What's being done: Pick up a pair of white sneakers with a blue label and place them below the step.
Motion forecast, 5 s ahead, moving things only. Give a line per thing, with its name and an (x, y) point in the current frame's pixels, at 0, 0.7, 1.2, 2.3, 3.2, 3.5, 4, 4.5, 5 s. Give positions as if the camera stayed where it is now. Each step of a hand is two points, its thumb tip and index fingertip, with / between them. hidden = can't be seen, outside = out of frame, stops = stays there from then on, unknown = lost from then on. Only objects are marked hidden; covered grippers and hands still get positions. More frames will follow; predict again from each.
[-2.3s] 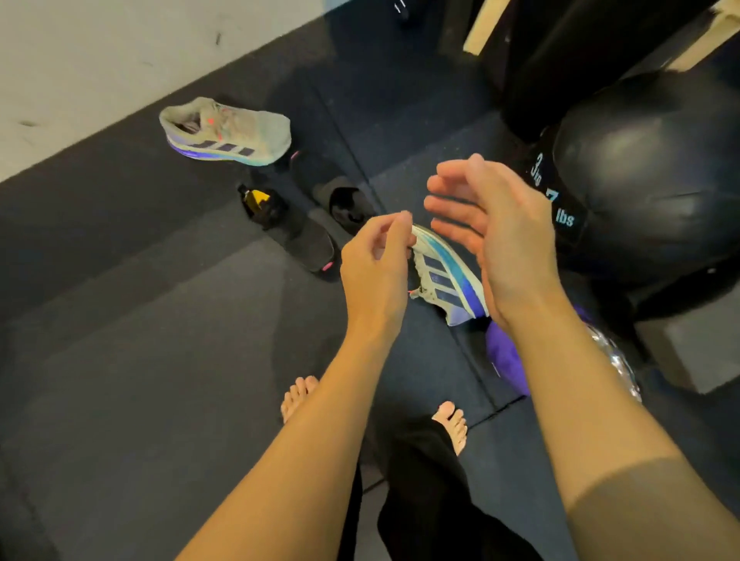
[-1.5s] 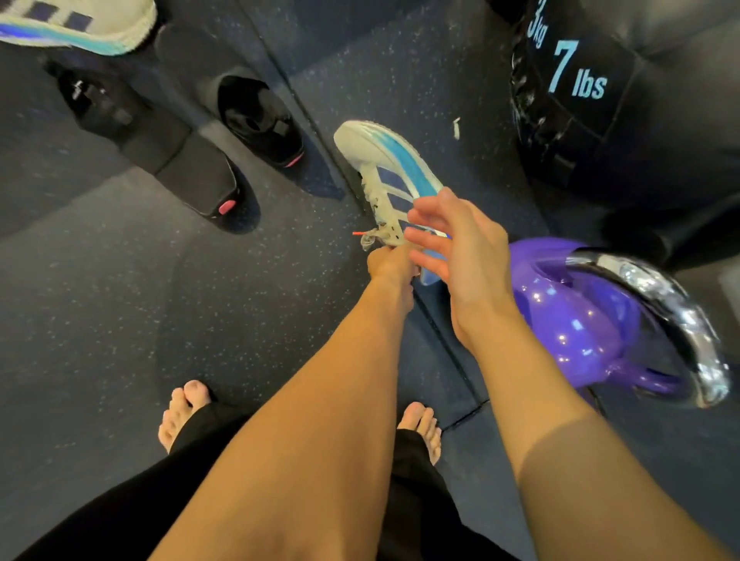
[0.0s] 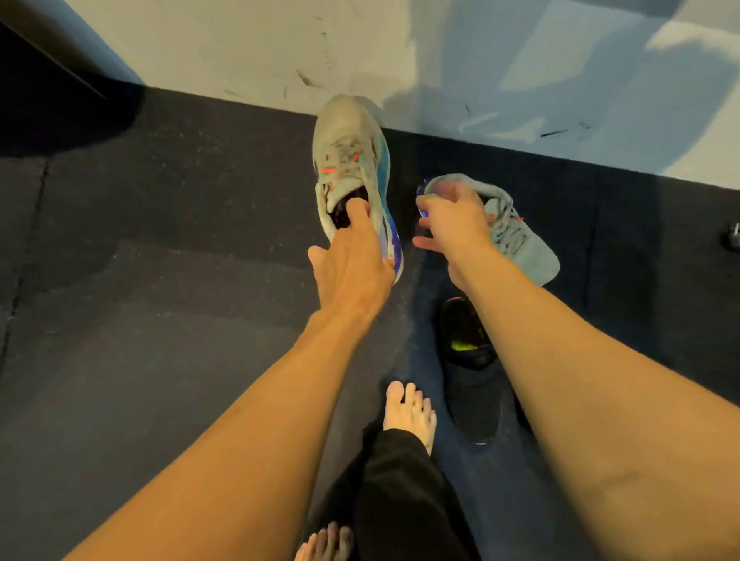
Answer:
white sneaker with blue heel and stripes: (353, 179) (309, 177) hidden hidden hidden hidden hidden hidden hidden
white sneaker with blue heel and stripes: (506, 231) (415, 241) outside hidden hidden hidden hidden hidden hidden
left hand: (382, 249)/(364, 209) (347, 263)/(333, 222) unknown
right hand: (420, 197)/(434, 182) (397, 215)/(391, 216) unknown

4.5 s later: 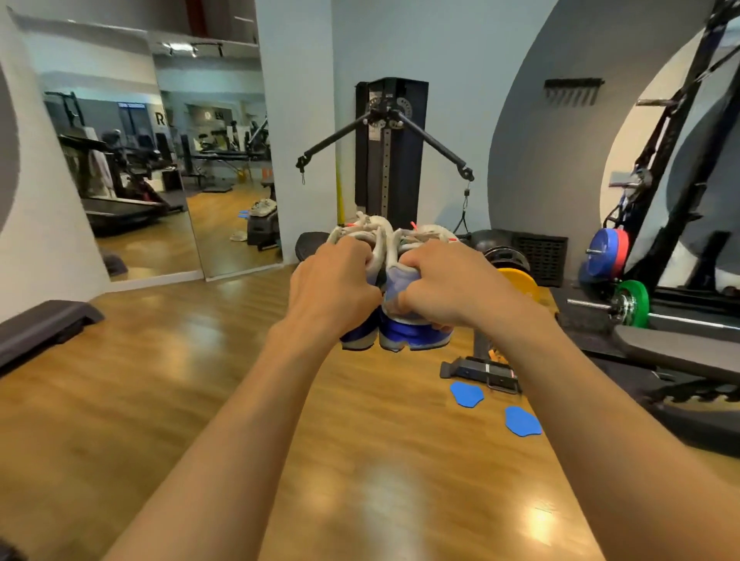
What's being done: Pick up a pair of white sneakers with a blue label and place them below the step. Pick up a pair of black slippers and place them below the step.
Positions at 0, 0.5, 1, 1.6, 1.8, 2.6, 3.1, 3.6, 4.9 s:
white sneaker with blue heel and stripes: (368, 245) (349, 207) (339, 206) (317, 230) (319, 235) (333, 283) (337, 306) (336, 312) hidden
white sneaker with blue heel and stripes: (414, 260) (370, 210) (356, 206) (332, 228) (332, 234) (343, 282) (346, 306) (346, 314) hidden
left hand: (375, 286)/(369, 279) (348, 222)/(351, 217) (342, 218)/(345, 212) (320, 240)/(324, 230) (321, 246)/(325, 237) (328, 294)/(334, 288) (332, 319)/(338, 312) (331, 321)/(337, 319) (370, 136)/(373, 136)
right hand: (387, 293)/(405, 293) (359, 221)/(365, 225) (345, 220)/(353, 216) (324, 237)/(325, 236) (325, 244)/(327, 243) (336, 292)/(337, 290) (340, 316)/(341, 314) (343, 324)/(341, 323) (378, 140)/(376, 139)

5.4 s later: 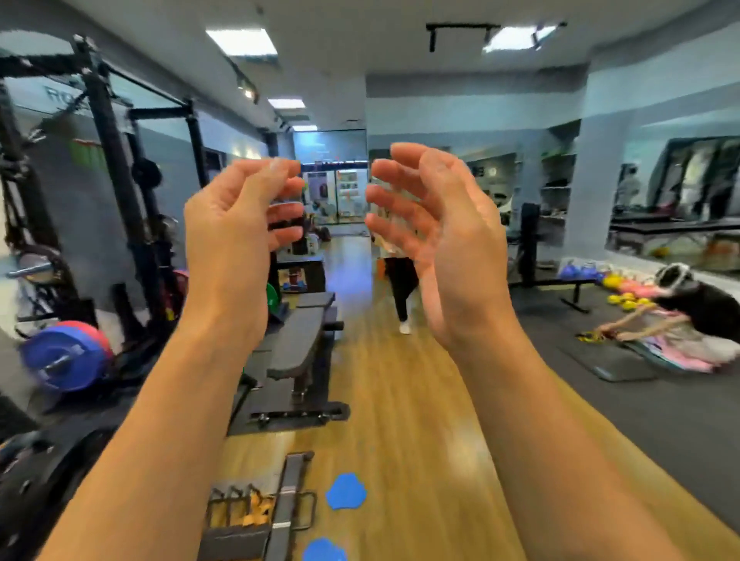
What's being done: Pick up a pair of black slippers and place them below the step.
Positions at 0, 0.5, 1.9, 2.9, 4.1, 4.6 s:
left hand: (285, 165)/(303, 167) outside outside outside outside outside
right hand: (422, 164)/(390, 160) outside outside outside outside outside

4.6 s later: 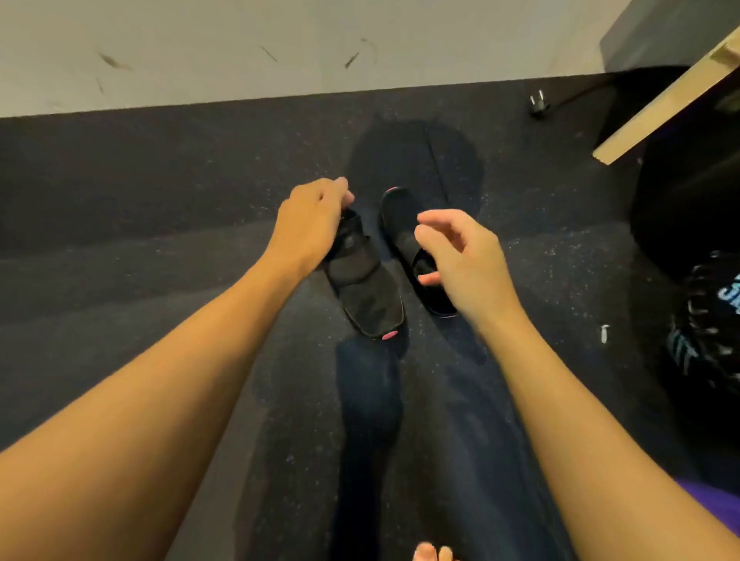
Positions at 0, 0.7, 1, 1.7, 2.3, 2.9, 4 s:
black slipper: (362, 278) (344, 305) (297, 140) hidden hidden hidden hidden
black slipper: (410, 243) (414, 257) (425, 67) hidden hidden hidden hidden
left hand: (346, 183)/(361, 204) (327, 257)/(317, 274) outside unknown
right hand: (420, 231)/(415, 219) (432, 272)/(437, 261) outside unknown

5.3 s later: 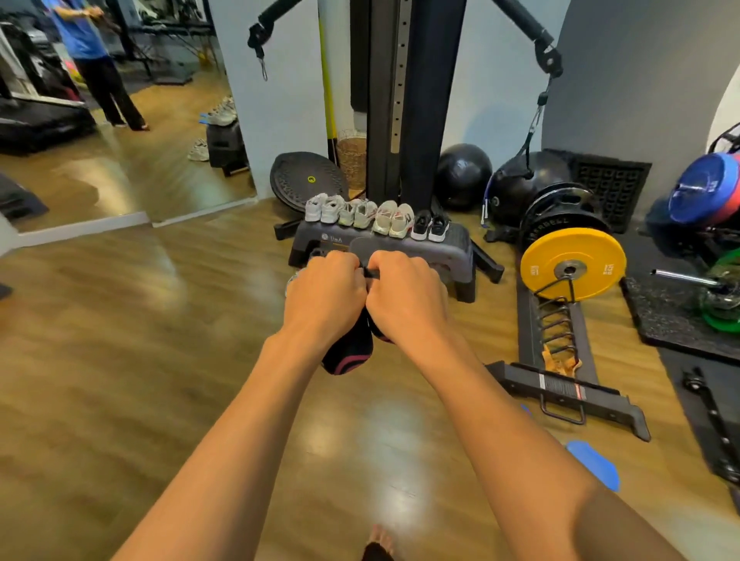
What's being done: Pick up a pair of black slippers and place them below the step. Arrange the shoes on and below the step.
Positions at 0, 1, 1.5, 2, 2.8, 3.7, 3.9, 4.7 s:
black slipper: (350, 341) (367, 204) (368, 219) (370, 275) (363, 291) stops
black slipper: (379, 278) (391, 205) (387, 226) (386, 282) (379, 295) (375, 289) stops
left hand: (350, 263)/(346, 287) (369, 214)/(378, 198) (369, 230)/(375, 221) (366, 287)/(375, 277) (362, 303)/(366, 299) (367, 241)/(370, 239) (364, 224)/(366, 222) (332, 204)/(330, 203)
right hand: (377, 276)/(369, 275) (383, 207)/(382, 209) (378, 226)/(378, 226) (373, 283)/(374, 283) (370, 302)/(371, 301) (368, 240)/(369, 241) (365, 223)/(364, 224) (332, 213)/(334, 208)

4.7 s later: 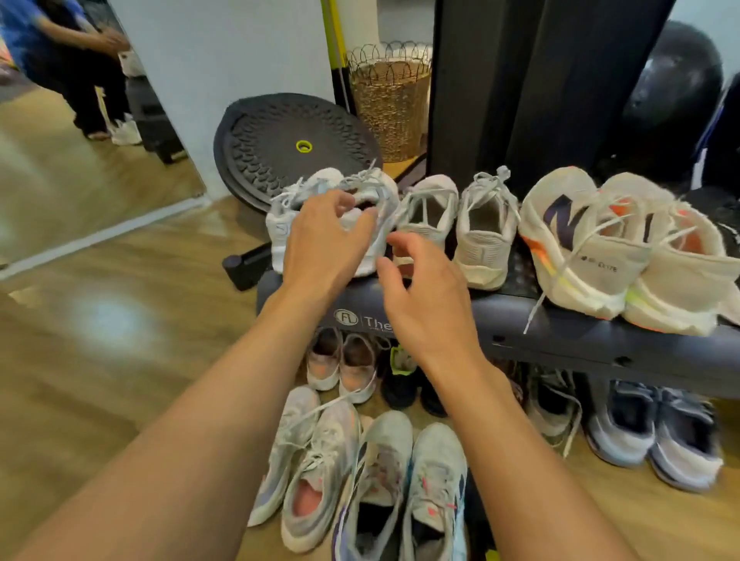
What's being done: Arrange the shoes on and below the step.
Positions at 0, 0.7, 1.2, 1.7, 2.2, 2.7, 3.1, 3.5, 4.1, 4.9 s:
all-white sneaker: (295, 208) (306, 198) (307, 199) (306, 197) (302, 206) stops
all-white sneaker: (372, 214) (358, 193) (360, 203) (359, 203) (358, 210) stops
cream sneaker with navy and orange accents: (580, 243) (580, 243) (580, 243) (580, 243) (580, 243) (580, 243) (580, 243) (580, 243) (570, 226) (566, 226)
cream sneaker with navy and orange accents: (668, 254) (668, 254) (668, 254) (668, 254) (668, 254) (668, 254) (668, 254) (668, 254) (652, 239) (661, 225)
left hand: (372, 203)/(358, 198) (293, 243)/(302, 227) (284, 232)/(297, 223) (280, 234)/(299, 220) (363, 165)/(370, 161) (419, 245)/(427, 238) (416, 235)/(431, 233) (582, 168)/(570, 169) (614, 261)/(609, 267) (724, 207)/(699, 203)
right hand: (379, 253)/(384, 226) (329, 216)/(339, 195) (321, 228)/(326, 229) (325, 228)/(327, 226) (401, 181)/(413, 165) (482, 230)/(475, 235) (493, 248)/(479, 234) (600, 172)/(583, 161) (703, 275)/(683, 265) outside/(731, 189)

